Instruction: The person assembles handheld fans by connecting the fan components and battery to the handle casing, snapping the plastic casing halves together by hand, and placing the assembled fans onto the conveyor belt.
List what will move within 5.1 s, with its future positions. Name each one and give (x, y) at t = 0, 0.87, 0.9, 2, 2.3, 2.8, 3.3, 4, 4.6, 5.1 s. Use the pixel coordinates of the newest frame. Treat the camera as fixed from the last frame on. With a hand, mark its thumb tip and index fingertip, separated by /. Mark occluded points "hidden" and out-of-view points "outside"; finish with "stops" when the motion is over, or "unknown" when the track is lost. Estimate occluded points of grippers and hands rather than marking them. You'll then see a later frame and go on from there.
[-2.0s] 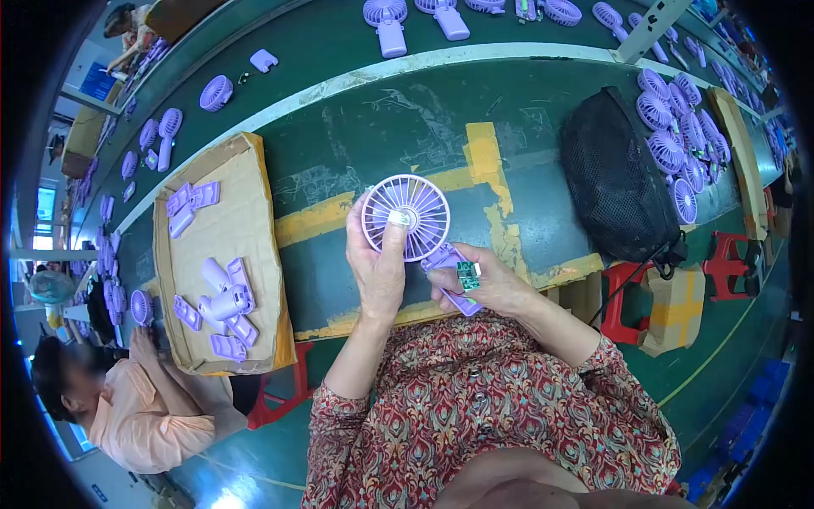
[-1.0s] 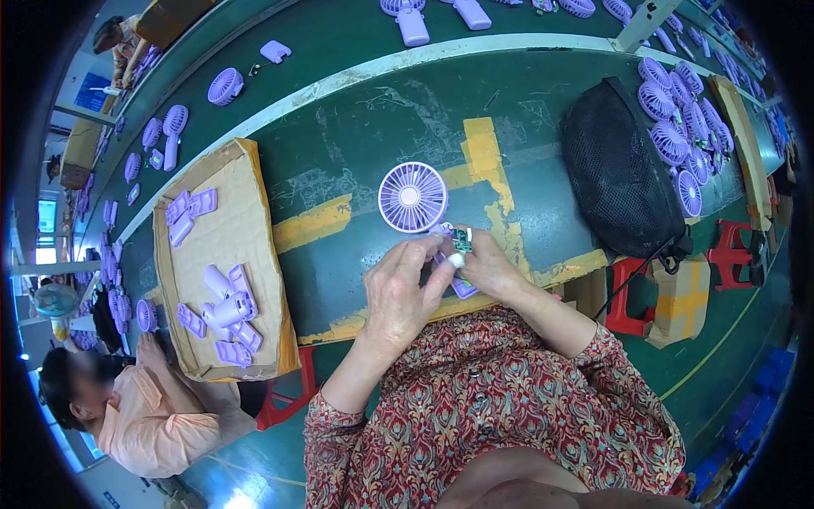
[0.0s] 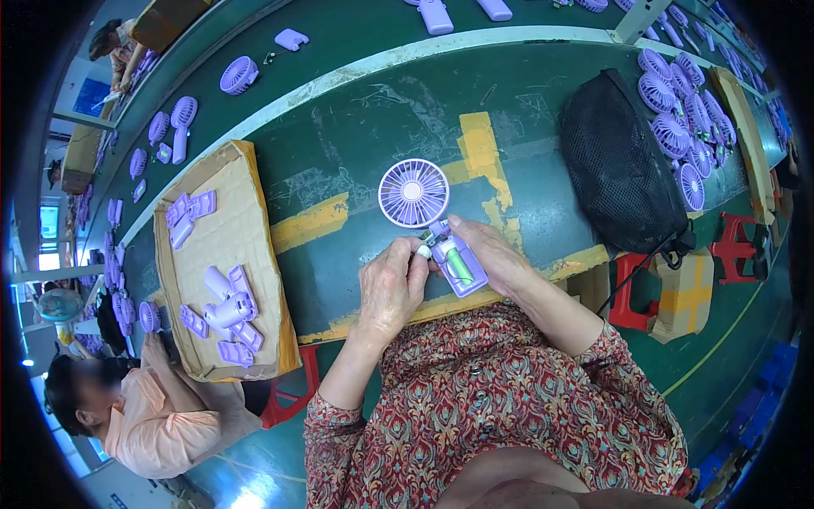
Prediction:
purple handle casing half: (240, 284) (240, 284) (240, 284) (240, 284) (240, 284) (240, 284) (236, 281) (346, 243) (382, 265) (421, 263)
left hand: (420, 255)/(416, 249) (424, 257)/(421, 247) (424, 257)/(422, 247) (432, 261)/(441, 227) (415, 265)/(412, 240) (430, 288)/(433, 265) (246, 288)/(234, 286) (339, 257)/(308, 236) (396, 286)/(362, 267) (429, 285)/(394, 250)
right hand: (453, 217)/(434, 234) (450, 229)/(433, 234) (450, 229)/(433, 235) (447, 241)/(429, 239) (448, 225)/(431, 236) (448, 229)/(429, 233) (454, 223)/(437, 229) (433, 233)/(418, 235) (434, 239)/(417, 233) (438, 260)/(414, 233)

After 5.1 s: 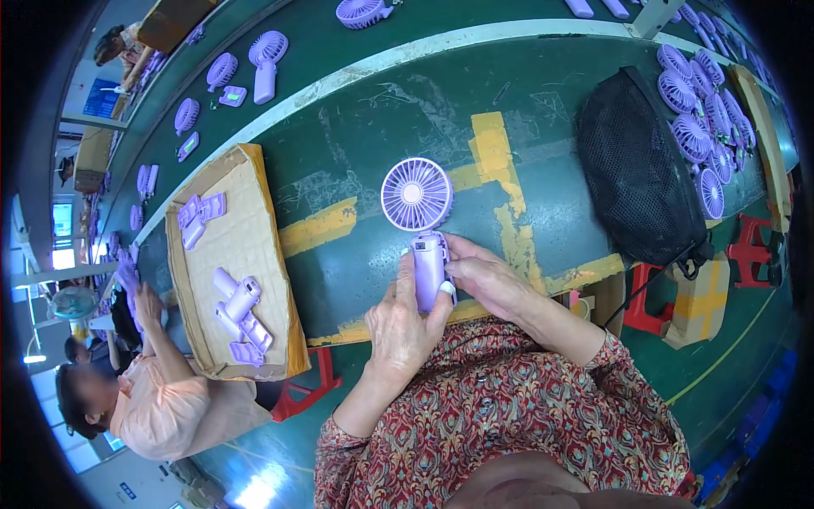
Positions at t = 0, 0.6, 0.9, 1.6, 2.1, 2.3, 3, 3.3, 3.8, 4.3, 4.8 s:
purple handheld fan: (424, 227) (417, 234) (416, 240) (440, 233) (452, 236) (448, 226) (347, 13) outside outside outside outside
purple handheld fan: (225, 78) (225, 78) (225, 78) (225, 78) (225, 78) (225, 78) (225, 78) (225, 78) (225, 78) outside (301, 20)
purple handle casing half: (430, 270) (432, 274) (435, 274) (451, 267) (458, 272) (456, 264) hidden hidden hidden hidden hidden
left hand: (438, 293)/(403, 256) (447, 300)/(408, 262) (452, 302)/(413, 266) (458, 286)/(446, 272) (465, 293)/(446, 273) (460, 283)/(448, 269) (383, 78)/(363, 55) (395, 42)/(383, 16) (402, 20)/(381, 11) (353, 37)/(334, 31) (350, 81)/(348, 72)
right hand: (447, 268)/(424, 238) (434, 274)/(421, 241) (429, 266)/(421, 243) (453, 259)/(438, 230) (457, 262)/(448, 234) (452, 254)/(444, 229) (427, 174)/(419, 166) (429, 178)/(420, 172) (429, 184)/(423, 174) (431, 186)/(423, 175) (430, 175)/(424, 168)

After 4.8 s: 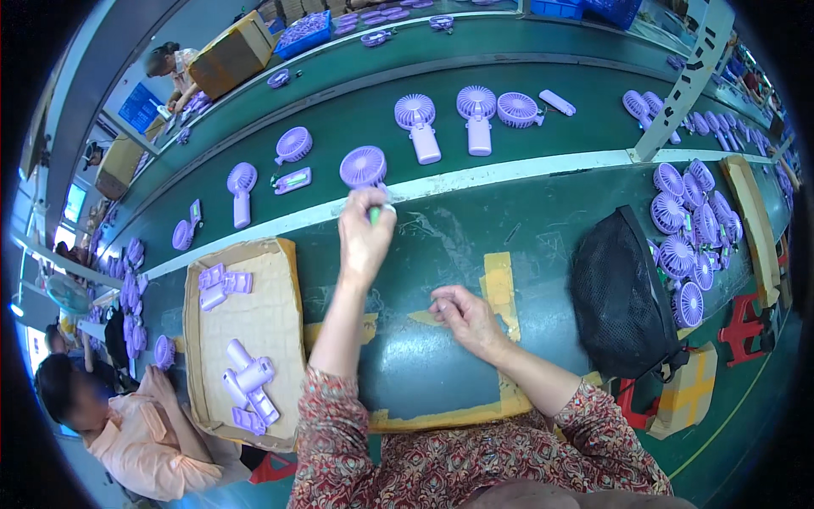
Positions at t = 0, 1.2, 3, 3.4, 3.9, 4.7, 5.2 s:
purple handheld fan: (366, 181) (411, 370) (425, 368) (424, 368) (427, 368) (435, 378) (429, 372)
left hand: (384, 210)/(383, 201) (385, 331)/(385, 311) (403, 353)/(388, 325) (405, 353)/(391, 325) (408, 351)/(398, 327) (417, 362)/(414, 335) (411, 354)/(403, 330)
right hand: (442, 303)/(437, 295) (467, 379)/(462, 384) (456, 373)/(462, 356) (457, 381)/(463, 358) (448, 386)/(455, 365) (453, 368)/(443, 371) (436, 402)/(430, 392)

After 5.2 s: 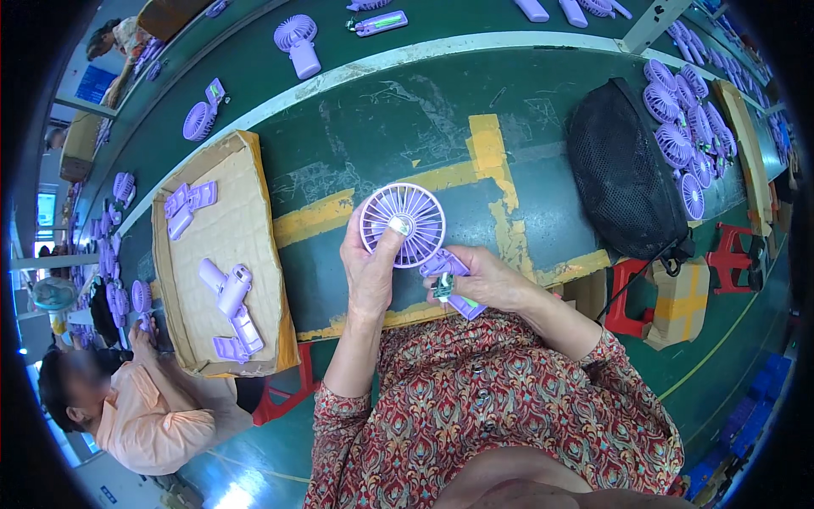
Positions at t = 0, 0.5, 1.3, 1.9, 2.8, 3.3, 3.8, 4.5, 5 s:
purple handheld fan: (421, 244) (422, 238) (433, 223) (434, 218) (431, 221) (432, 222) (433, 220) (434, 217) (445, 214)
left hand: (398, 222)/(387, 198) (402, 217)/(386, 193) (422, 256)/(418, 249) (425, 255)/(422, 249) (426, 253)/(425, 247) (434, 266)/(445, 239) (432, 257)/(447, 234) (440, 261)/(436, 254) (307, 273)/(305, 253)
right hand: (432, 283)/(424, 273) (440, 253)/(431, 264) (442, 232)/(436, 246) (456, 221)/(435, 233) (453, 230)/(435, 238) (448, 254)/(430, 240) (451, 243)/(433, 238) (452, 232)/(433, 234) (461, 228)/(442, 232)

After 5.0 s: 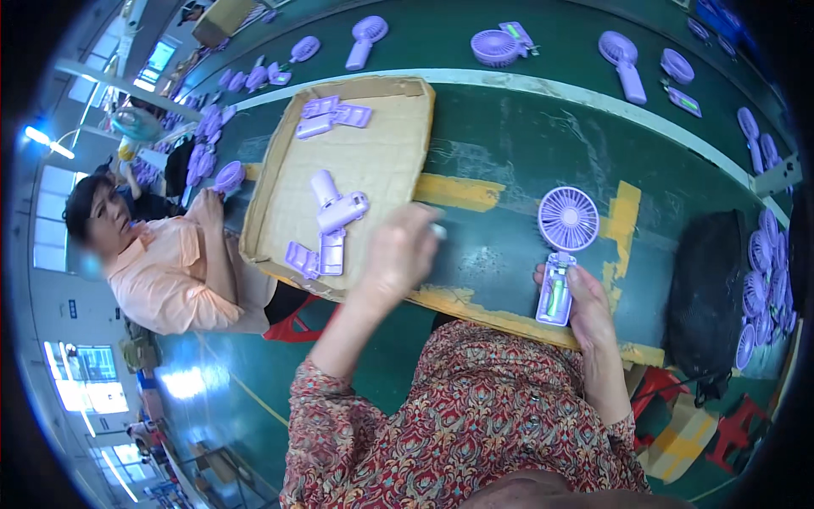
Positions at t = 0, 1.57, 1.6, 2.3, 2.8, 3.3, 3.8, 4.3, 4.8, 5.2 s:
purple handheld fan: (563, 248) (575, 243) (575, 243) (568, 247) (605, 241) (622, 241) (609, 107) (559, 27) (584, 27) (584, 27)
purple handheld fan: (501, 45) (501, 45) (501, 45) (501, 45) (501, 45) (501, 45) (501, 45) (501, 45) (652, 58) (622, 77)
purple handle casing half: (342, 213) (534, 281) (534, 281) (534, 288) (559, 280) (572, 283) hidden hidden hidden hidden
left hand: (427, 233)/(436, 215) (538, 302)/(523, 259) (538, 302)/(523, 259) (537, 316)/(523, 269) (553, 299)/(545, 300) (559, 305)/(550, 286) (549, 131)/(541, 121) (559, 58)/(545, 40) (617, 83)/(601, 74) (587, 76)/(569, 61)
right hand: (571, 267)/(552, 261) (553, 288)/(540, 251) (552, 289)/(540, 251) (537, 283)/(545, 257) (578, 274)/(567, 245) (588, 269)/(581, 244) (575, 202)/(568, 191) (561, 209)/(556, 203) (559, 210)/(555, 201) (618, 189)/(622, 172)

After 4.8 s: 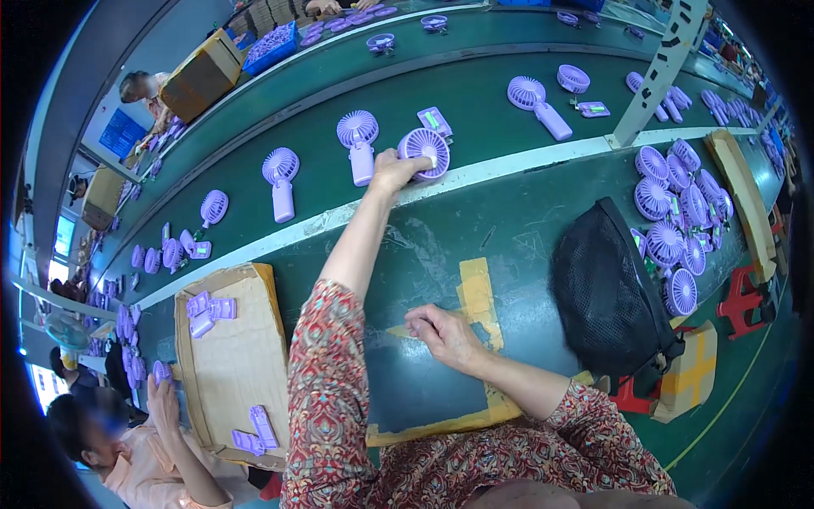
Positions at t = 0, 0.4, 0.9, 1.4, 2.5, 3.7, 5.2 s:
purple handheld fan: (426, 146) (364, 274) (360, 395) (354, 397) (403, 399) (421, 376) (422, 371)
left hand: (430, 162)/(415, 158) (367, 217)/(355, 199) (347, 334)/(352, 306) (331, 351)/(330, 324) (389, 370)/(381, 343) (416, 389)/(414, 383) (421, 389)/(421, 376)
right hand: (418, 323)/(412, 317) (458, 282)/(455, 264) (430, 379)/(408, 386) (432, 400)/(431, 375) (429, 401)/(419, 394) (438, 373)/(429, 373) (444, 369)/(430, 372)

